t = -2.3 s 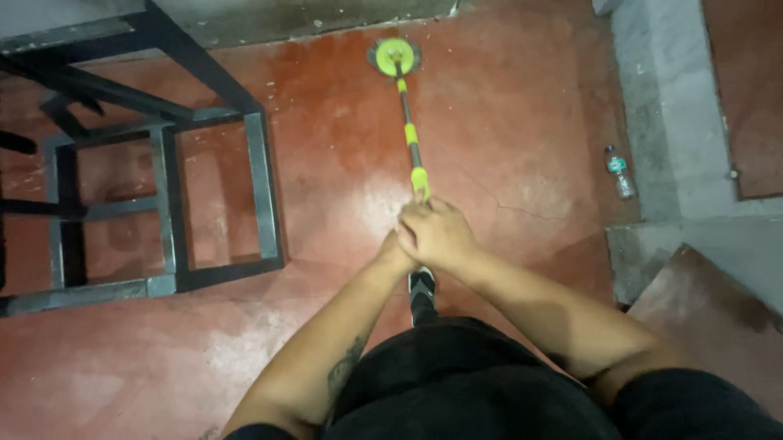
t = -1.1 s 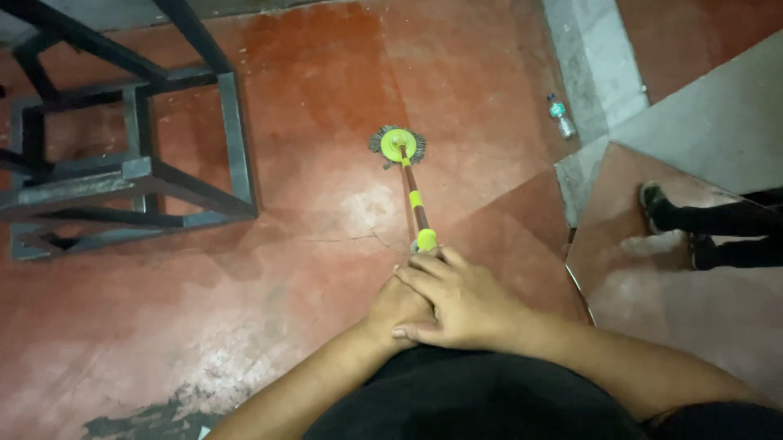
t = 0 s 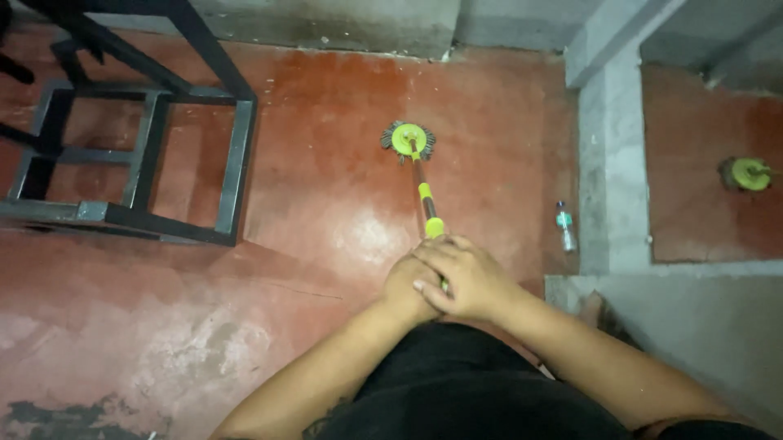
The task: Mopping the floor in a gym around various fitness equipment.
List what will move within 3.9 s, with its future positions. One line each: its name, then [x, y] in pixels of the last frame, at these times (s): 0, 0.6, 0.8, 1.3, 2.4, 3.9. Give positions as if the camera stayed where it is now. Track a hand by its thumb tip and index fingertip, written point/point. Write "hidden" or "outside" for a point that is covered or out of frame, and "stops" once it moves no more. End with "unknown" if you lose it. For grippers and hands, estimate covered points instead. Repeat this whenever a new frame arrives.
lime green spin mop: [422, 183] [452, 184] [447, 212] [431, 329] [455, 182] [377, 270]
left hand: [458, 284]/[460, 250] [488, 296]/[485, 271] [481, 335]/[479, 298] outside/[456, 405] [496, 276]/[496, 255] [425, 365]/[417, 334]
right hand: [419, 285]/[415, 253] [449, 276]/[449, 257] [448, 330]/[451, 291] outside/[430, 416] [472, 275]/[466, 244] [396, 402]/[382, 356]

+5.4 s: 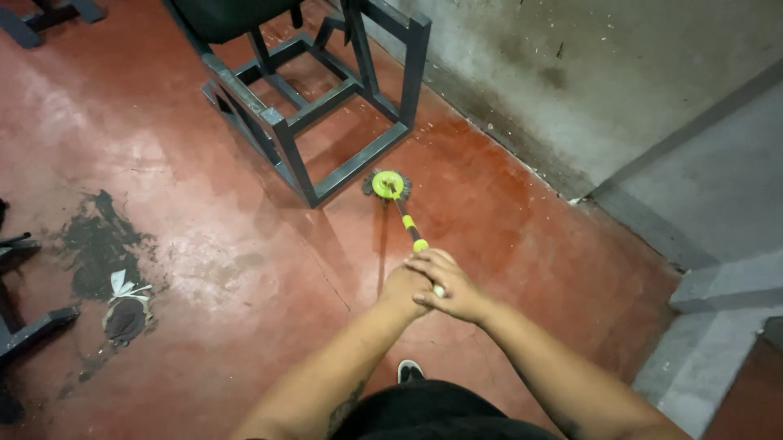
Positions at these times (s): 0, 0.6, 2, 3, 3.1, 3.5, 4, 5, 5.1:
lime green spin mop: [406, 219] [374, 251] [334, 288] [275, 320] [256, 347] [195, 416] [202, 374] [268, 254] [263, 257]
left hand: [441, 288]/[438, 277] [408, 335]/[402, 315] [381, 409]/[390, 372] [312, 422]/[327, 390] outside/[310, 420] outside outside [318, 324]/[323, 313] [313, 325]/[316, 317]
right hand: [415, 300]/[408, 264] [374, 359]/[376, 307] [317, 426]/[301, 397] outside/[206, 430] outside outside outside [223, 362]/[224, 351] [222, 365]/[227, 355]

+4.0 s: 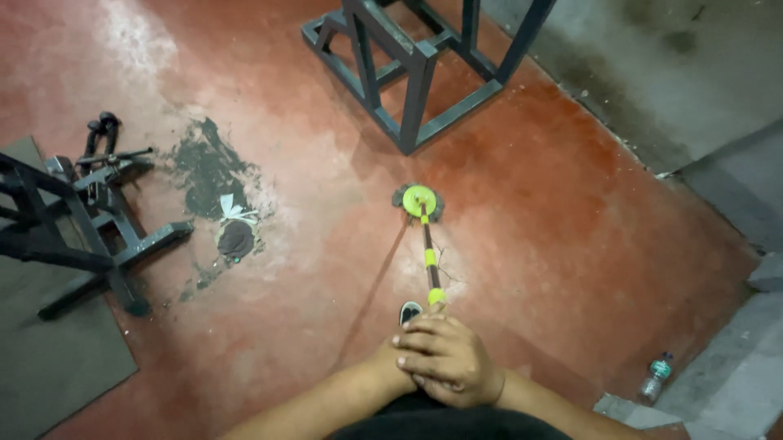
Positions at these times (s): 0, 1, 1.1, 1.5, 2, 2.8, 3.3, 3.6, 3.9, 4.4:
lime green spin mop: [428, 247] [449, 164] [446, 166] [399, 209] [337, 313] [350, 239] [348, 178] [350, 153] [340, 155] [267, 242]
left hand: [453, 372]/[463, 331] [471, 241]/[472, 232] [469, 240]/[467, 235] [422, 290]/[422, 279] [380, 396]/[380, 382] [375, 346]/[385, 329] [376, 276]/[385, 259] [380, 250]/[386, 237] [371, 261]/[377, 237] [291, 339]/[312, 324]
right hand: [414, 373]/[401, 360] [449, 239]/[449, 230] [446, 242]/[449, 234] [376, 301]/[375, 282] outside/[294, 435] [335, 364]/[359, 366] [333, 276]/[348, 272] [340, 244]/[345, 236] [320, 246]/[336, 240] [183, 341]/[201, 337]

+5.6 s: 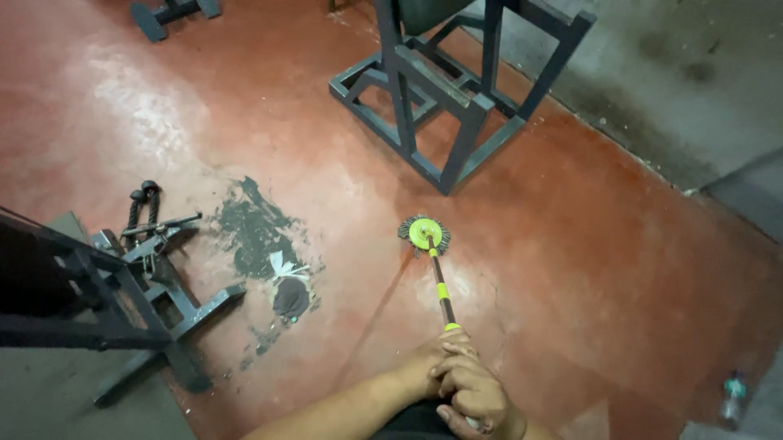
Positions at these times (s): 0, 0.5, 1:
lime green spin mop: [439, 281] [435, 207] [438, 226]
left hand: [464, 375]/[463, 364] [460, 298]/[458, 288] [466, 305]/[469, 301]
right hand: [439, 409]/[460, 411] [436, 306]/[444, 302] [445, 335]/[454, 330]

